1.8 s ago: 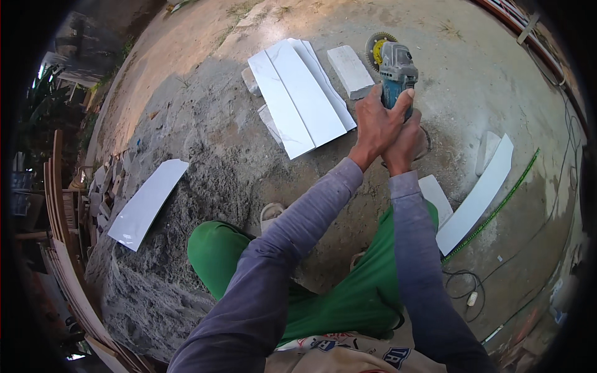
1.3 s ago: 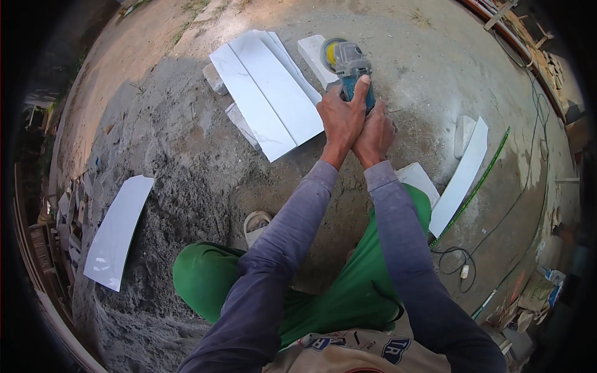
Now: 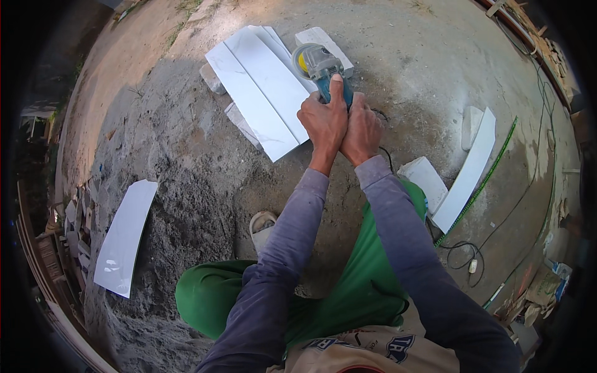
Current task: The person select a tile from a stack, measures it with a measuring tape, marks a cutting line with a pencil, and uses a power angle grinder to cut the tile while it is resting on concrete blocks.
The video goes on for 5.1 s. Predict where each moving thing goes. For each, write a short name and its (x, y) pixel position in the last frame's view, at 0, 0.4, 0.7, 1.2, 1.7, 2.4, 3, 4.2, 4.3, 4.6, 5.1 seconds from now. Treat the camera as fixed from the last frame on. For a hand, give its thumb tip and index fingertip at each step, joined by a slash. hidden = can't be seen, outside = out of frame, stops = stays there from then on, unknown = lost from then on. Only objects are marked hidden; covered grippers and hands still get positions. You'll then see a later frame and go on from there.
teal angle grinder: (326, 75) (357, 71) (377, 62) (352, 46) (264, 40) (244, 41) (243, 42) (250, 51) (251, 51) (257, 59) (272, 79)
narrow white tile strip: (250, 102) (250, 102) (253, 105) (261, 111) (250, 102) hidden hidden (250, 100) (251, 100) (253, 100) (261, 104)
left hand: (339, 76)/(334, 103) (297, 82)/(290, 85) (259, 108)/(231, 78) (263, 121)/(242, 83) (264, 122)/(242, 84) unknown
right hand: (334, 115)/(356, 103) (341, 101)/(357, 94) (356, 89)/(366, 84) (344, 66)/(343, 68) (264, 50)/(266, 55) (240, 49)/(243, 54) (238, 48)/(242, 52) (249, 61)/(253, 65) (250, 62)/(254, 66) (259, 72)/(263, 77) (274, 95)/(278, 98)

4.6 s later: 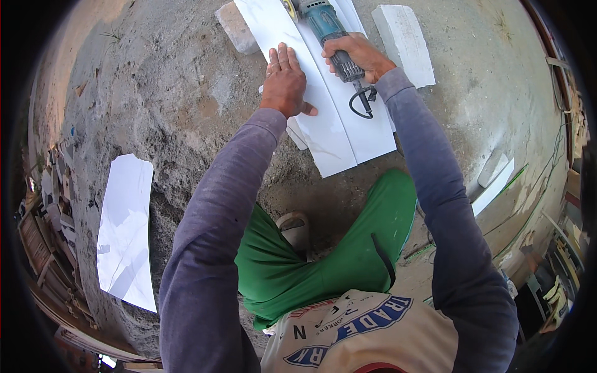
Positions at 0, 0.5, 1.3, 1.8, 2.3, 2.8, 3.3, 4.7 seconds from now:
teal angle grinder: (326, 26) (347, 72) (373, 153) (383, 179) (392, 194) (476, 209) (488, 233) (497, 260)
narrow white tile strip: (300, 76) (310, 87) (307, 101) (306, 105) (302, 98) (286, 74) (246, 114) (204, 124)
wide white marble tile: (353, 93) (353, 93) (353, 93) (353, 93) (353, 93) (353, 93) (353, 93) (343, 83)
left hand: (312, 113)/(287, 51) (310, 108)/(287, 47) (299, 97)/(280, 48) (302, 104)/(278, 43) (295, 95)/(281, 49) (309, 77)/(260, 49) (270, 127)/(235, 126) (361, 84)/(349, 47)
right hand: (327, 50)/(326, 54) (348, 99)/(347, 98) (373, 186)/(376, 170) (382, 209)/(383, 191) (388, 224)/(388, 214) (458, 232)/(458, 208) (468, 252)/(471, 229) (481, 270)/(483, 249)

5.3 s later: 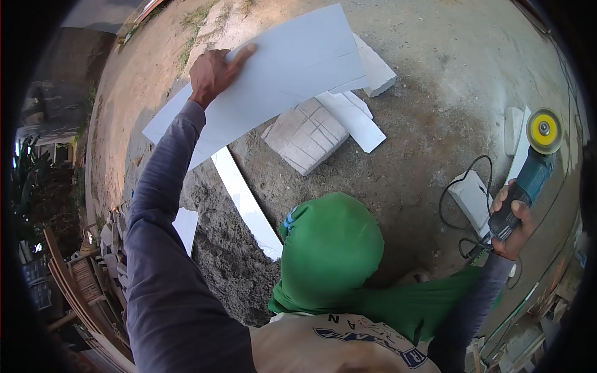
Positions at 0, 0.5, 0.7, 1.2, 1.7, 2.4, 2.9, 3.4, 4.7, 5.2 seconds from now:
teal angle grinder: (532, 177) (526, 177) (514, 163) (441, 89) (306, 35) (272, 39) (273, 37) (273, 38) stops
wide white marble tile: (261, 79) (290, 97) (308, 100) (315, 102) (300, 96) (292, 93) (294, 93) (296, 94) (300, 96) (304, 96)
left hand: (253, 51)/(228, 70) (231, 75)/(241, 91) (256, 80)/(264, 97) (271, 84)/(276, 99) (283, 87)/(278, 108) stops
right hand: (518, 203)/(510, 180) (512, 203)/(506, 179) (500, 191)/(495, 170) (436, 120)/(428, 107) (313, 50)/(314, 54) (272, 50)/(277, 53) (275, 48)/(280, 51) (275, 50)/(280, 52) (277, 49)/(283, 52) (282, 52)/(287, 54)

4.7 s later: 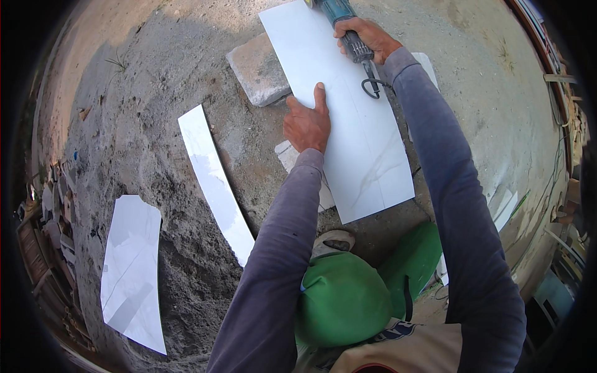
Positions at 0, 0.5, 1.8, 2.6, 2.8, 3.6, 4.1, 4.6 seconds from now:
teal angle grinder: (340, 15) (345, 20) (441, 112) (434, 96) (370, 56) (297, 12) stops
wide white marble tile: (345, 112) (347, 110) (372, 164) (344, 111) (329, 111) (338, 99) stops
left hand: (321, 88)/(302, 108) (323, 88)/(304, 109) (464, 171)/(446, 152) (306, 87)/(295, 101) (300, 85)/(293, 100) (300, 87)/(296, 108) stops
right hand: (337, 31)/(338, 35) (345, 41)/(345, 44) (415, 174)/(446, 161) (417, 133)/(422, 133) (363, 96)/(376, 93) (296, 46)/(305, 40) (293, 46)/(301, 42) (294, 48)/(300, 41)

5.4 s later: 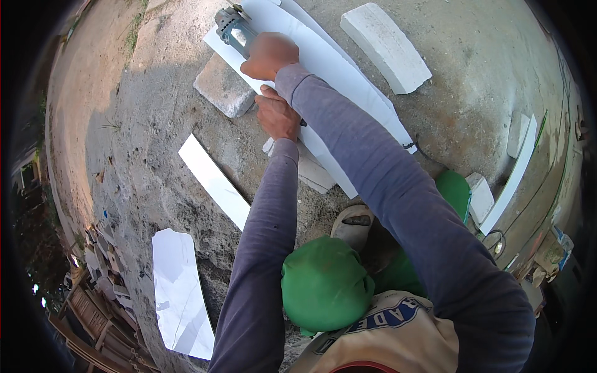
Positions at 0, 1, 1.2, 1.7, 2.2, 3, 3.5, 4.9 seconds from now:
teal angle grinder: (238, 35) (253, 45) (255, 48) (262, 53) (269, 60) (281, 73) (290, 81) (318, 111)
right hand: (250, 67)/(259, 56) (266, 80)/(273, 70) (271, 90)/(278, 73) (273, 96)/(285, 77) (274, 95)/(292, 83) (297, 112)/(307, 98) (308, 122)/(316, 109) (335, 151)/(340, 143)

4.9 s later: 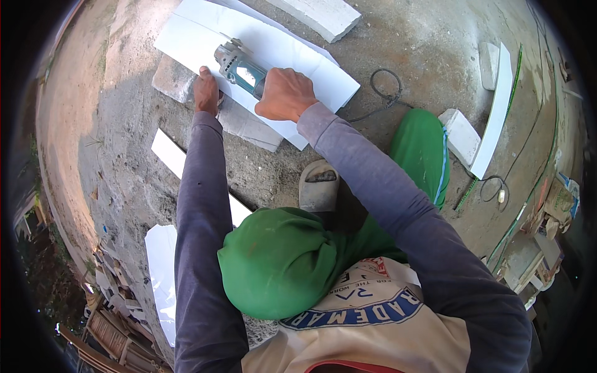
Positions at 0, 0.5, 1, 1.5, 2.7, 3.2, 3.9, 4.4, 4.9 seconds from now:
teal angle grinder: (245, 73) (256, 80) (269, 88) (277, 95) (299, 113) (307, 120) (322, 131) (327, 137) (340, 148)
wide white marble tile: (261, 63) (261, 63) (260, 63) (259, 62) (254, 65) (252, 64) (249, 64) (247, 63) (252, 62)
right hand: (269, 104)/(276, 97) (281, 112)/(287, 105) (294, 123)/(299, 113) (302, 132)/(309, 121) (323, 148)/(329, 139) (332, 154)/(338, 147) (345, 167)/(350, 156) (348, 171)/(357, 161) (360, 181)/(368, 169)

